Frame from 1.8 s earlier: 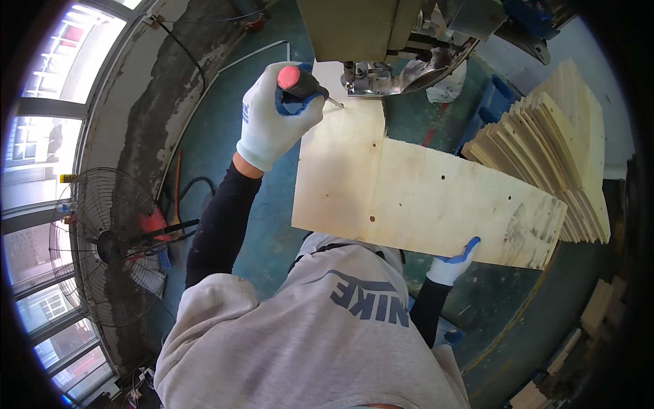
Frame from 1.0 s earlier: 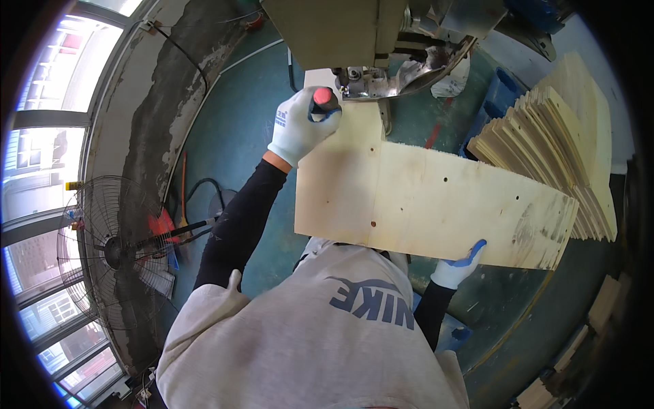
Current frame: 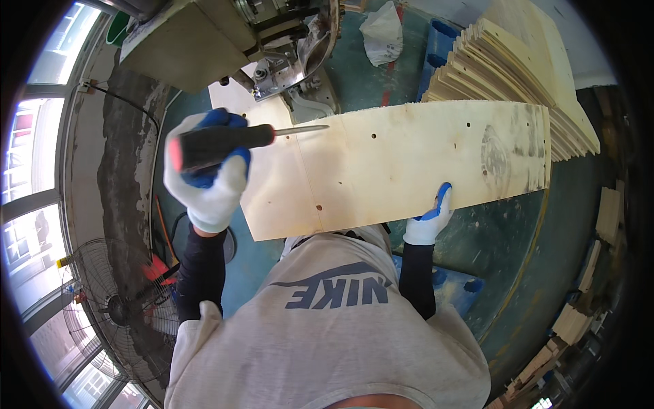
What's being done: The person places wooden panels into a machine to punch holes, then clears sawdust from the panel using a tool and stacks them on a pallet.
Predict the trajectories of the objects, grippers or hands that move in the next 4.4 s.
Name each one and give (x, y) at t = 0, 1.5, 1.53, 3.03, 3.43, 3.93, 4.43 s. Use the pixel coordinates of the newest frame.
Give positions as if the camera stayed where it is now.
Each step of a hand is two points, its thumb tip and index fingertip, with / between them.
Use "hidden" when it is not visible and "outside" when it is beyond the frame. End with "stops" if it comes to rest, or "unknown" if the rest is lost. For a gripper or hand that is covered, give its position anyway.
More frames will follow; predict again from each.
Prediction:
L-shaped plywood panel: (335, 169) (361, 162) (361, 162) (428, 154) (342, 156) stops
black and red screwdriver: (237, 140) (348, 128) (336, 125) (488, 150) (64, 254) (143, 4) hidden
left hand: (238, 152)/(212, 112) (377, 134)/(387, 105) (378, 130)/(390, 103) (487, 159)/(511, 136) (67, 282)/(41, 267) (121, 20)/outside (126, 9)/(117, 2)
right hand: (451, 188)/(448, 172) (443, 184)/(446, 171) (444, 184)/(445, 172) (429, 177)/(429, 167) (451, 162)/(444, 148) (453, 186)/(449, 168) (453, 189)/(447, 170)

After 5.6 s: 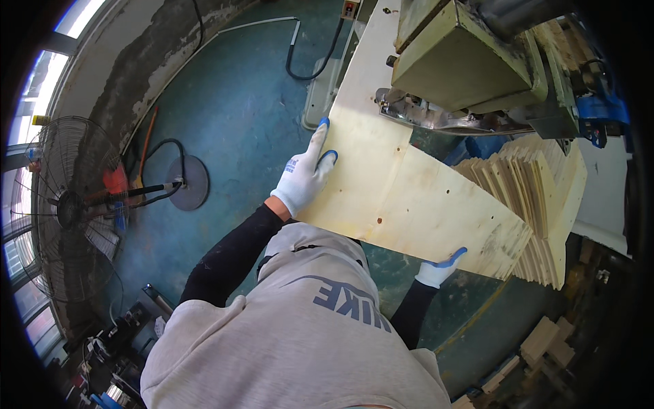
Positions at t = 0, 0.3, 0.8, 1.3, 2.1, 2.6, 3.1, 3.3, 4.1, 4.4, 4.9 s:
L-shaped plywood panel: (404, 189) (404, 194) (408, 194) (411, 193) (412, 197) (407, 203) (406, 199) (399, 192) (382, 178) (371, 173) (357, 173)
left hand: (331, 161)/(322, 129) (331, 165)/(319, 129) (339, 159)/(326, 122) (340, 159)/(327, 122) (339, 168)/(327, 133) (329, 172)/(320, 145) (343, 175)/(344, 154) (357, 182)/(350, 165) (346, 160)/(338, 151) (335, 151)/(327, 144) (307, 142)/(304, 133)
right hand: (466, 251)/(460, 232) (468, 251)/(464, 234) (467, 254)/(463, 239) (471, 252)/(466, 237) (477, 257)/(469, 239) (470, 262)/(463, 244) (447, 236)/(440, 224) (427, 229)/(424, 220) unknown

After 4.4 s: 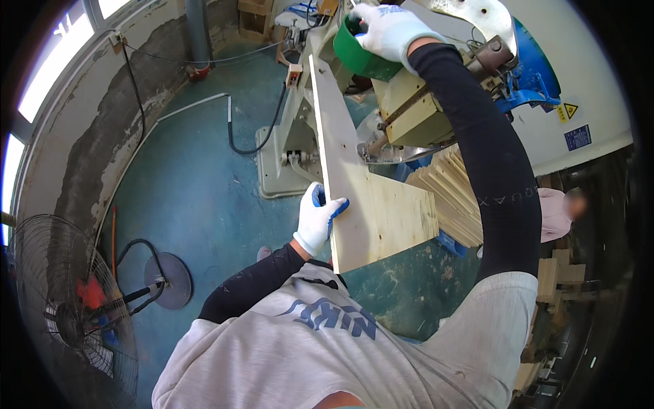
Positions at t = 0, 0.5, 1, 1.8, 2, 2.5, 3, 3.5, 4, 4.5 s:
L-shaped plywood panel: (376, 207) (365, 211) (344, 220) (303, 233) (302, 238) (298, 234) (281, 234) (287, 235) (277, 222) (267, 228)
black and red screwdriver: (393, 42) (449, 56) (414, 193) (340, 174) (328, 177) (367, 164) (318, 160) (280, 160) outside (372, 40)
left hand: (345, 200)/(335, 198) (321, 201)/(314, 195) (293, 214)/(285, 202) (253, 246)/(240, 232) (254, 254)/(241, 238) (241, 249)/(230, 238) (225, 253)/(210, 240) (230, 251)/(216, 239) (224, 238)/(214, 232) (220, 249)/(212, 246)
right hand: (356, 35)/(358, 17) (424, 54)/(437, 25) (418, 201)/(434, 183) (347, 175)/(357, 160) (329, 176)/(340, 159) (378, 151)/(397, 138) (326, 149)/(344, 136) (269, 165)/(278, 151) (392, 16)/outside (362, 131)/(369, 109)

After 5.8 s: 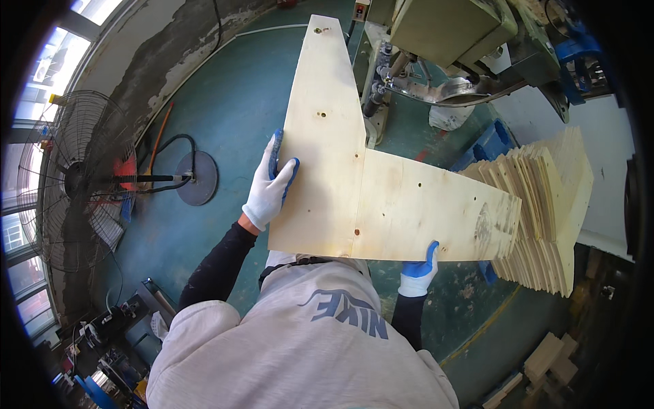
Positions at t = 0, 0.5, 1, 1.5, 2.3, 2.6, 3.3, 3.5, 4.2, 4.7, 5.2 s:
L-shaped plywood panel: (380, 199) (407, 187) (422, 181) (421, 182) (412, 187) (405, 189) (338, 129) (336, 125) (343, 104) (339, 106) (341, 109)
left hand: (293, 162)/(281, 133) (326, 140)/(318, 110) (353, 123)/(345, 94) (348, 126)/(342, 98) (343, 125)/(339, 98) (339, 120)/(336, 94) (247, 83)/(245, 64) (244, 78)/(244, 59) (265, 63)/(258, 46) (261, 65)/(253, 46) (263, 69)/(255, 51)
right hand: (438, 244)/(429, 230) (457, 245)/(451, 229) (466, 244)/(459, 230) (465, 244)/(458, 231) (454, 261)/(445, 246) (441, 265)/(434, 251) (411, 191)/(403, 181) (409, 191)/(402, 180) (416, 167)/(409, 157) stops

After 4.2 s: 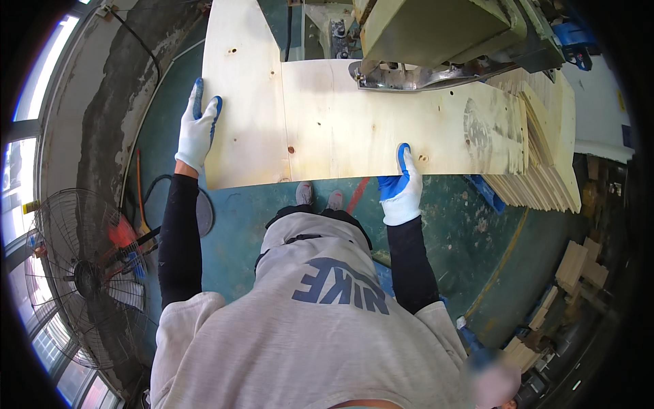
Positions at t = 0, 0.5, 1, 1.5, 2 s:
L-shaped plywood panel: (315, 112) (311, 117) (314, 119) (308, 131) (298, 163)
left hand: (215, 99)/(200, 81) (212, 102)/(195, 84) (216, 106)/(198, 88) (212, 139)/(195, 119) (210, 167)/(195, 151)
right hand: (408, 152)/(397, 141) (405, 155)/(394, 145) (407, 156)/(397, 145) (401, 167)/(391, 155) (384, 186)/(377, 174)

